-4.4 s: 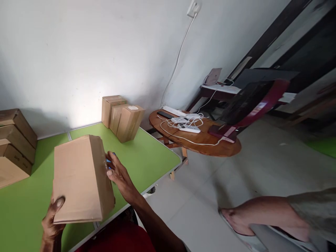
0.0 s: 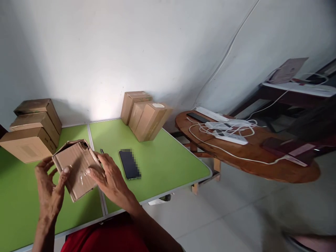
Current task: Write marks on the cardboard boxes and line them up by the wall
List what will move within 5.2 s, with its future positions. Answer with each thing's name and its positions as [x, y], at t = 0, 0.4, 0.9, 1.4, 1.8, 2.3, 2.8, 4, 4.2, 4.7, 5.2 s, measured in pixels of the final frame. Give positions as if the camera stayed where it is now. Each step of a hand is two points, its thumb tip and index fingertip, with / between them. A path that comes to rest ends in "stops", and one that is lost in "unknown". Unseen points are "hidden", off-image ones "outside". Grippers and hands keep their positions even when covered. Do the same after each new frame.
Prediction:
brown cardboard box with torn corner: [78, 169] [86, 182] [87, 183] [90, 178] [89, 178] [88, 177] [88, 178] stops
black and white marker pen: [102, 153] [102, 153] [102, 153] [102, 153] [102, 153] [132, 147] [119, 153] [111, 163] [110, 167] stops
black smartphone: [129, 164] [129, 164] [129, 164] [129, 164] [129, 164] [129, 164] [129, 164] [129, 164] [129, 164] [125, 164] [129, 171]
left hand: [68, 166]/[53, 157] [86, 164]/[80, 160] [87, 165]/[79, 161] [91, 163]/[83, 158] [90, 159]/[82, 153] [82, 157]/[83, 152] [80, 159]/[85, 153] stops
right hand: [87, 169]/[89, 155] [93, 163]/[94, 160] [93, 167]/[92, 159] [106, 161]/[103, 149] [120, 166]/[119, 167] [115, 152]/[116, 156] [100, 157]/[97, 159] [113, 172]/[115, 171] [120, 170]/[124, 166] [123, 171]/[128, 168] [127, 190]/[122, 173]

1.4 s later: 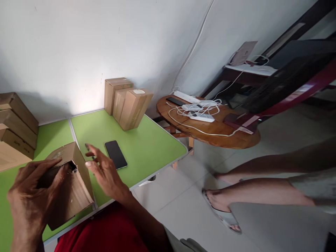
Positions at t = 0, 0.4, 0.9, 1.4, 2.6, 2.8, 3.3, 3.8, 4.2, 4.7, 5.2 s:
brown cardboard box with torn corner: [68, 183] [67, 184] [66, 182] [67, 183] [66, 183] [65, 184] [65, 185] [66, 185] [56, 190] [58, 190] [69, 181]
black and white marker pen: [83, 153] [83, 153] [109, 142] [73, 161] [92, 162] [90, 167] [90, 167] [90, 167] hidden hidden hidden
black smartphone: [116, 154] [116, 154] [116, 154] [116, 154] [116, 154] [116, 154] [110, 158] [101, 175] [63, 206] [68, 200] [108, 163]
left hand: [66, 167]/[59, 161] [64, 163]/[57, 156] [55, 162]/[58, 154] [53, 164]/[61, 156] [53, 165]/[60, 158] [52, 166]/[59, 157] [52, 166]/[60, 159] [52, 165]/[59, 158] [49, 168]/[58, 159] [51, 169]/[60, 158] [57, 163]/[58, 155]
right hand: [86, 160]/[83, 148] [105, 161]/[105, 161] [97, 147]/[99, 152] [76, 159]/[73, 160] [100, 167]/[101, 166] [106, 164]/[110, 159] [109, 165]/[114, 160] [106, 191]/[103, 171] [75, 228]/[76, 193] [76, 229]/[76, 193] [105, 170]/[103, 162]

